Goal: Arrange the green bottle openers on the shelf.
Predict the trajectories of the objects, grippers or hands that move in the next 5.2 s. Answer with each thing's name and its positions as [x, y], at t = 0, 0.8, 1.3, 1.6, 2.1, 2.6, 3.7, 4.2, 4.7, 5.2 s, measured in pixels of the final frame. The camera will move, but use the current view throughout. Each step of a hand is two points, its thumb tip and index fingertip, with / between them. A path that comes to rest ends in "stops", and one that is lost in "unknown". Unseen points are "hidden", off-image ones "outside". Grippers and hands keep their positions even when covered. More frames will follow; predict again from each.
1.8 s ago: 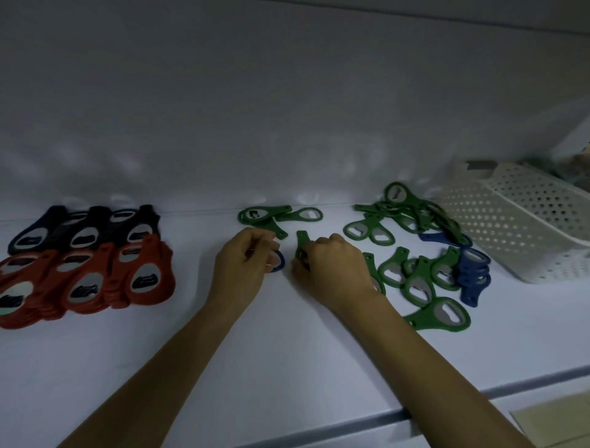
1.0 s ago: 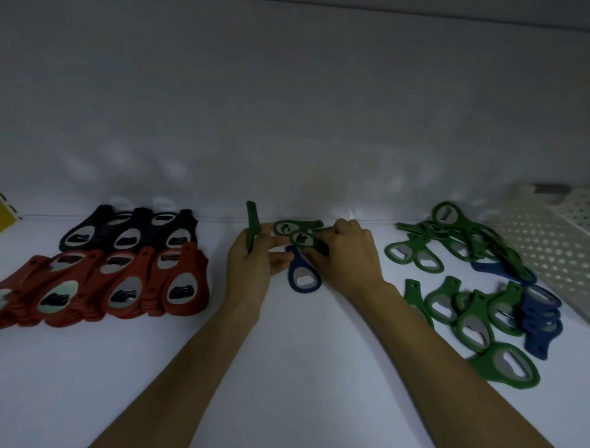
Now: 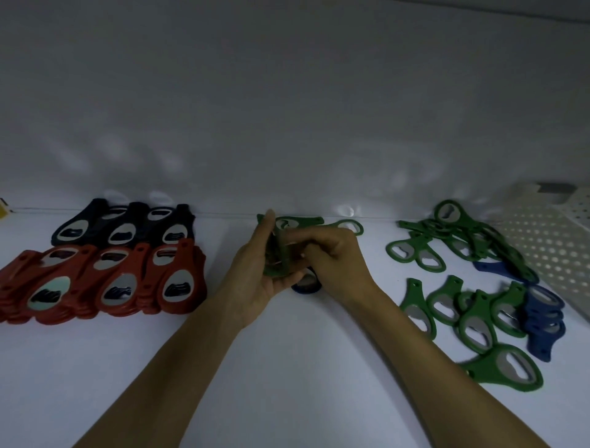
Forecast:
stack of green bottle openers: [276, 251] [269, 240] [268, 245] [270, 248] [268, 248] [280, 251] [346, 306] [364, 310] [377, 304] [359, 317]
left hand: [275, 216]/[300, 229] [284, 228]/[299, 228] [278, 227]/[291, 227] [271, 232]/[288, 233] [267, 232]/[289, 231] [280, 230]/[298, 232] [354, 282]/[366, 281] [370, 302]/[382, 292] [392, 316]/[391, 309] [359, 344]/[360, 299]
right hand: [309, 247]/[283, 233] [354, 202]/[351, 190] [301, 250]/[291, 240] [316, 241]/[334, 254] [301, 215]/[295, 232] [326, 239]/[336, 250] [417, 300]/[411, 288] [417, 310]/[409, 293] [331, 312]/[346, 278] [323, 299]/[314, 282]

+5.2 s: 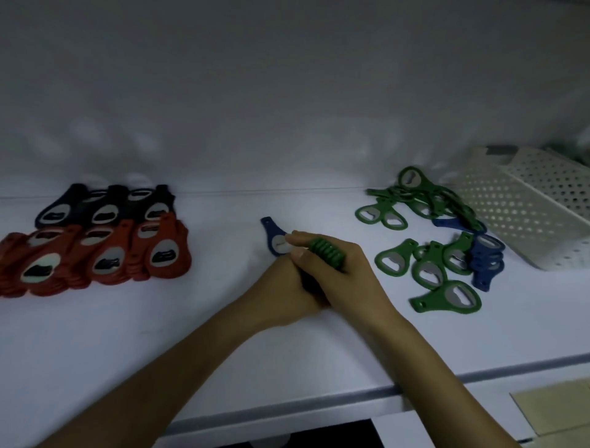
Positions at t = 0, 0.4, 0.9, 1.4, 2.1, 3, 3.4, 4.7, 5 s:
stack of green bottle openers: [323, 259] [234, 273] outside outside outside outside outside hidden hidden
stack of green bottle openers: hidden hidden hidden hidden hidden hidden hidden [464, 298] [365, 247]
left hand: [329, 289]/[329, 253] [248, 282]/[236, 237] outside outside outside outside outside [424, 281]/[429, 284] [381, 251]/[385, 245]
right hand: [293, 248]/[284, 235] [231, 231]/[217, 229] outside outside outside outside outside [450, 283]/[456, 290] [385, 291]/[364, 275]

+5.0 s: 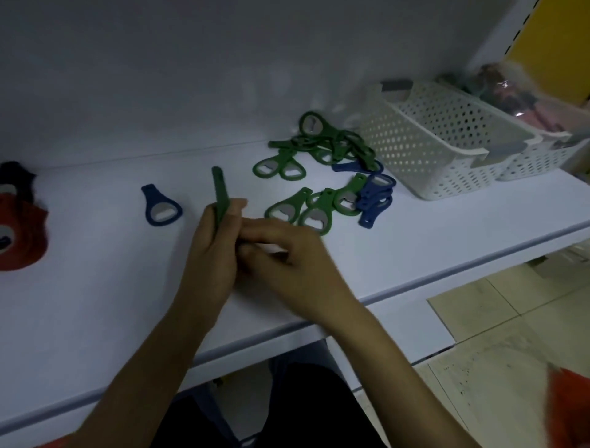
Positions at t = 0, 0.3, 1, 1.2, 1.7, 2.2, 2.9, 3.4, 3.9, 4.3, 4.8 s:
stack of green bottle openers: [222, 201] [245, 212] [217, 214] [213, 213] [232, 218] [233, 217] [228, 216] [204, 208] [210, 214] stops
left hand: [238, 203]/[250, 197] [250, 213]/[271, 214] [226, 215]/[238, 199] [241, 223]/[234, 193] [235, 214]/[244, 199] [245, 217]/[247, 198] [236, 210]/[238, 189] [203, 200]/[223, 188] [205, 200]/[220, 191] [203, 204]/[221, 191] [199, 206]/[219, 194]
right hand: [248, 245]/[228, 231] [290, 229]/[306, 214] [276, 206]/[280, 204] [275, 226]/[284, 237] [274, 201]/[273, 202] [306, 198]/[296, 177] [282, 212]/[282, 215] [229, 234]/[218, 212] [271, 179]/[266, 175] [258, 199]/[263, 201] [258, 192]/[265, 192]

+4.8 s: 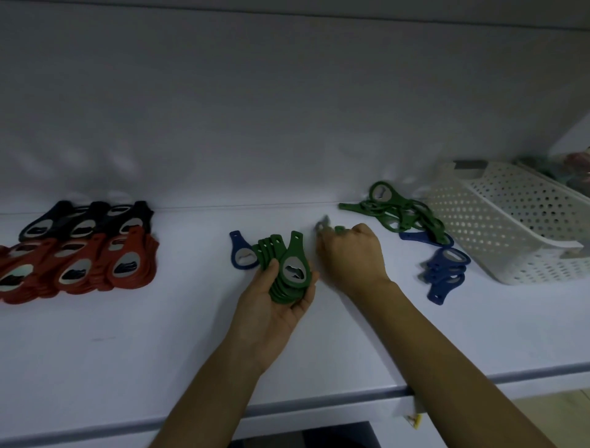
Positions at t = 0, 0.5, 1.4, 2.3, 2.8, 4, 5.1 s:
stack of green bottle openers: [287, 270] [281, 271] [302, 266] outside outside outside outside
left hand: [282, 260]/[297, 250] [285, 259]/[297, 246] [318, 282]/[317, 263] outside outside outside outside
right hand: [327, 250]/[334, 251] [299, 236]/[289, 258] [276, 255]/[279, 270] outside outside outside outside

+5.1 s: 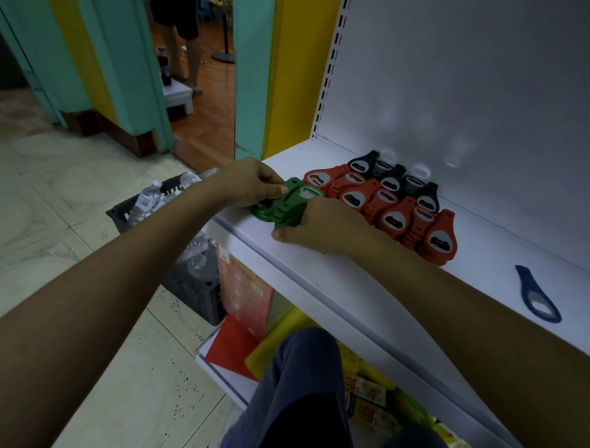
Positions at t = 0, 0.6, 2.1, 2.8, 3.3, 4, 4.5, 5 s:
left hand: [286, 187]/[285, 186] [287, 189]/[286, 188] outside outside outside outside outside outside
right hand: [272, 228]/[299, 228] [279, 227]/[304, 236] outside outside outside outside outside outside

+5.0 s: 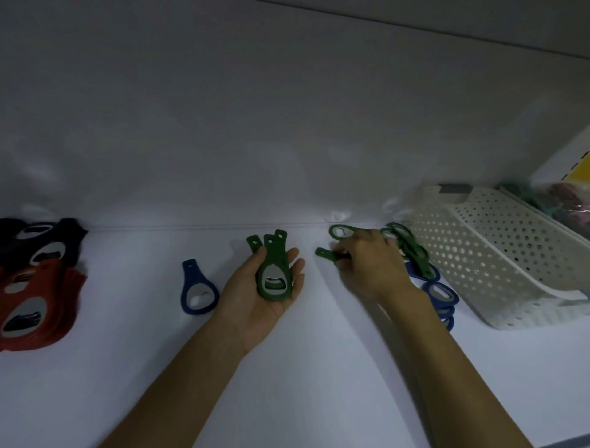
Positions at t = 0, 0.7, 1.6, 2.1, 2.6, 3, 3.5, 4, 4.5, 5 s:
bunch of green bottle openers: [273, 268] [283, 271] [280, 276] [279, 276] [275, 280] [274, 277] [229, 224] [214, 232] [306, 259] [302, 270]
left hand: [272, 250]/[289, 248] [296, 266]/[303, 243] [263, 238]/[303, 250] [284, 250]/[302, 251] [264, 236]/[304, 250] [278, 239]/[298, 251] [264, 228]/[251, 204] [242, 235]/[218, 212] [327, 258]/[322, 242] [324, 281]/[311, 255]
right hand: [338, 255]/[335, 250] [285, 236]/[288, 257] [294, 237]/[288, 237] [374, 247]/[378, 242] [332, 219]/[334, 203] [296, 249]/[297, 228] [313, 227]/[274, 241] [274, 238]/[250, 258] [341, 212]/[321, 230] [316, 224]/[287, 202]

